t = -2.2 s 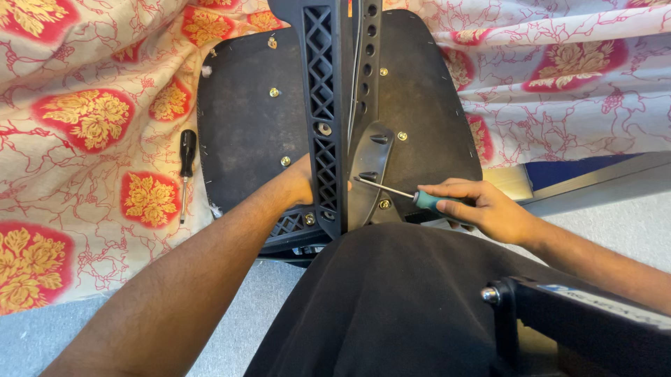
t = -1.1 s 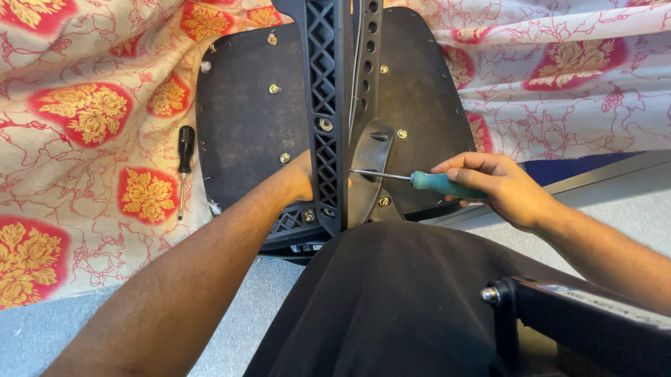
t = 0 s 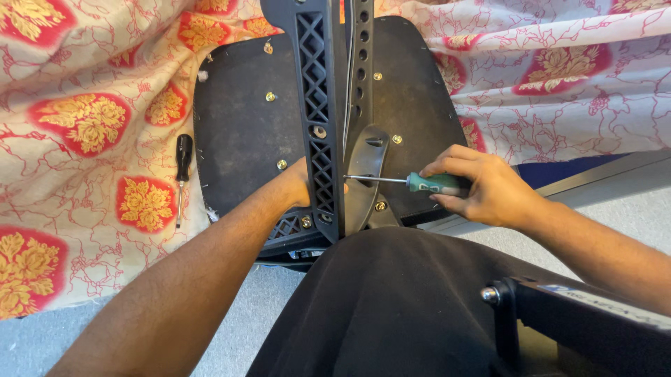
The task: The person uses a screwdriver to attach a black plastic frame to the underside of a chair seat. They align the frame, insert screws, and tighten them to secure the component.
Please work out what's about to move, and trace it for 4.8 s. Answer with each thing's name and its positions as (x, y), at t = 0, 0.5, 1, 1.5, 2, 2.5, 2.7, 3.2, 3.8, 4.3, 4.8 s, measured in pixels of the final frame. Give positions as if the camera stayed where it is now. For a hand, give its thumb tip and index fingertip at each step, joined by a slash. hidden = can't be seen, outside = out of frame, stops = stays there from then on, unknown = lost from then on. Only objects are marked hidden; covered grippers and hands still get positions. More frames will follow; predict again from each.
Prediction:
teal-handled screwdriver: (413, 182) (416, 180) (414, 182) (414, 184) (415, 187) (356, 159) (346, 162) (341, 155) (335, 164) (334, 159) (335, 154)
left hand: (340, 163)/(342, 165) (341, 166)/(342, 165) (339, 162)/(346, 167) (341, 169)/(343, 167) (340, 171)/(342, 168) (342, 176)/(348, 168) (338, 159)/(343, 165) (341, 179)/(347, 167) (337, 193)/(341, 184) (340, 192)/(341, 181) (340, 192)/(343, 173)
right hand: (435, 201)/(424, 177) (440, 203)/(424, 177) (430, 205)/(423, 174) (431, 209)/(423, 173) (434, 210)/(428, 182) (348, 180)/(354, 174) (338, 179)/(344, 171) (340, 183)/(346, 176) (340, 185)/(340, 165) (337, 187)/(339, 166) (336, 185)/(335, 171)

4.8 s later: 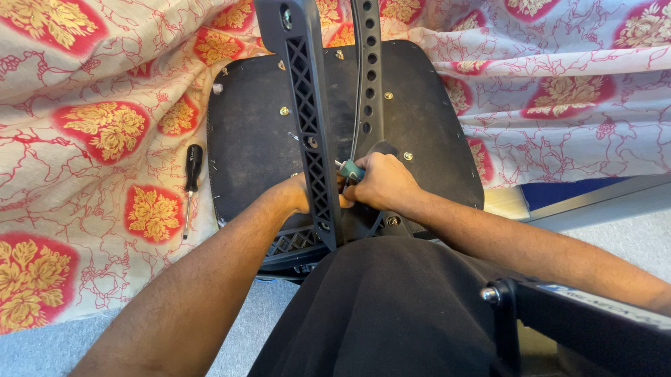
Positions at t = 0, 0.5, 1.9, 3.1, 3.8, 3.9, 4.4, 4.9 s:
teal-handled screwdriver: (348, 169) (355, 165) (343, 151) (334, 143) (330, 147) (322, 149) (323, 148) (346, 136)
black plastic armrest frame: (349, 127) (344, 124) (311, 127) (306, 127) (307, 132) (304, 133) (303, 132) (313, 124)
left hand: (351, 205)/(353, 187) (348, 203)/(354, 186) (269, 122)/(270, 135) (316, 166)/(317, 160) (230, 186)/(226, 181) (200, 195)/(199, 191) (158, 208)/(158, 206) (168, 200)/(166, 197)
right hand: (348, 199)/(347, 185) (353, 189)/(352, 184) (348, 175)/(354, 168) (326, 162)/(326, 165) (333, 163)/(324, 157) (327, 167)/(317, 160) (324, 170)/(314, 159) (354, 156)/(349, 131)

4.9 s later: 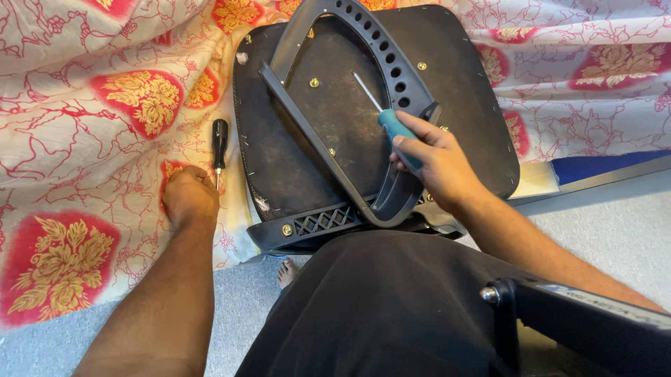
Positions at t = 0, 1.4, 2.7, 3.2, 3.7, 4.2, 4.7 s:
teal-handled screwdriver: (388, 119) (427, 138) (399, 143) (397, 146) (396, 142) (403, 144) (396, 145)
black plastic armrest frame: (353, 107) (350, 90) (347, 85) stops
left hand: (203, 179)/(201, 176) (361, 144)/(341, 151) (365, 160)/(335, 118) stops
right hand: (397, 141)/(390, 114) (448, 119)/(459, 92) (395, 153)/(411, 109) (402, 147)/(413, 108) (410, 141)/(411, 113) (423, 138)/(414, 112) (408, 142)/(404, 118)

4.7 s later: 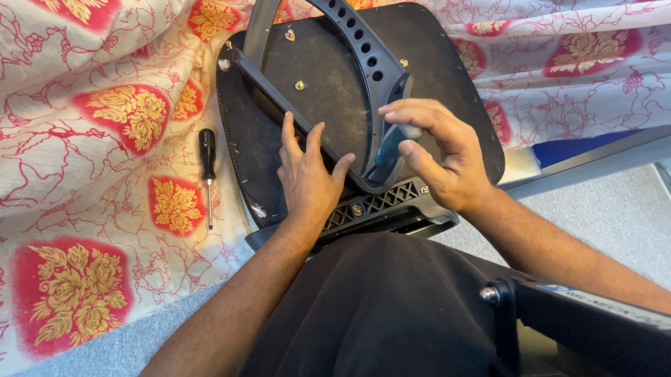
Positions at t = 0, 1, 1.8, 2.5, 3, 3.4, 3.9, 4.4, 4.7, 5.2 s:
teal-handled screwdriver: (387, 150) (396, 146) (381, 145) (393, 150) (394, 152) (394, 150) (383, 143) (376, 137) (383, 147) (373, 135)
left hand: (352, 161)/(321, 126) (393, 164)/(402, 134) (389, 169)/(386, 138) (389, 168)/(385, 141) (394, 172)/(388, 150) (395, 176)/(391, 163) (383, 167)/(381, 138) (385, 163)/(366, 139) (390, 169)/(380, 142) (389, 163)/(373, 132)
right hand: (399, 146)/(393, 122) (402, 134)/(397, 113) (398, 142)/(388, 108) (408, 131)/(395, 132) (400, 103)/(392, 137) (400, 95)/(393, 143) (403, 88)/(387, 118) (389, 87)/(384, 108) (388, 97)/(380, 111) (390, 100)/(368, 101)

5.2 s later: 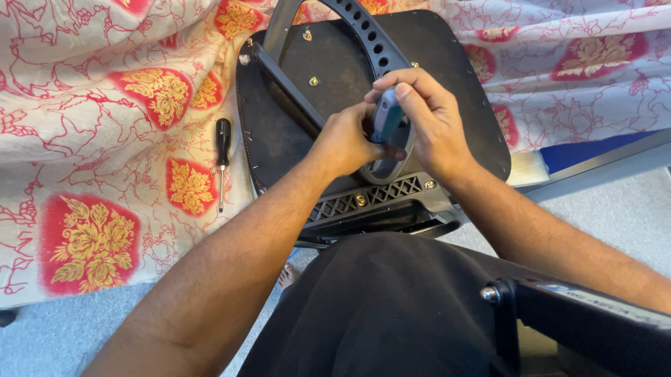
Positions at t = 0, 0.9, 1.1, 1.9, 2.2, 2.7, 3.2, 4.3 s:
teal-handled screwdriver: (383, 126) (432, 129) (439, 135) (390, 184) (392, 191) (395, 191) (394, 183) (395, 173)
black plastic armrest frame: (335, 82) (337, 85) (338, 78) (360, 87) (358, 86) (364, 91) (366, 83) (369, 80)
left hand: (396, 157)/(382, 127) (353, 154)/(323, 155) (345, 142)/(319, 144) (344, 103)/(328, 100) (344, 55)/(322, 45) (347, 110)/(323, 78) (346, 87)/(335, 98) (343, 84)/(334, 96)
right hand: (401, 91)/(380, 92) (467, 108)/(485, 98) (480, 118)/(497, 113) (398, 197)/(391, 175) (400, 204)/(393, 182) (406, 203)/(396, 183) (410, 189)/(393, 180) (409, 179)/(398, 167)

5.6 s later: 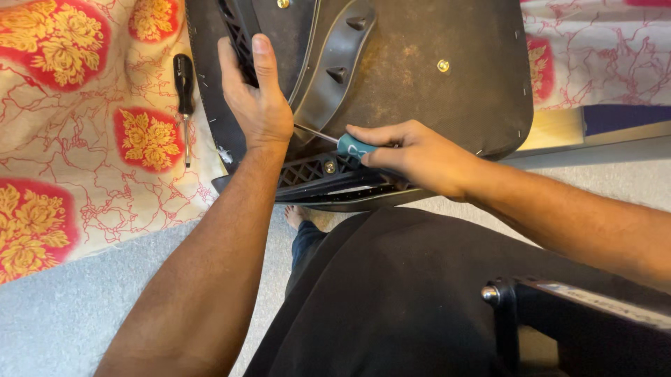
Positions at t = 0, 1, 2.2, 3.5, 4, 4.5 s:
black plastic armrest frame: (297, 44) (296, 40) (289, 46) (296, 45) (294, 47) (311, 45)
left hand: (259, 41)/(260, 51) (254, 43)/(259, 53) (241, 37)/(253, 48) (247, 38)/(259, 53) (266, 44)/(251, 41) (287, 77)/(251, 51)
right hand: (361, 151)/(342, 120) (360, 165)/(350, 130) (365, 138)/(351, 135) (378, 146)/(361, 138) (367, 169)/(350, 130) (364, 166)/(351, 127)

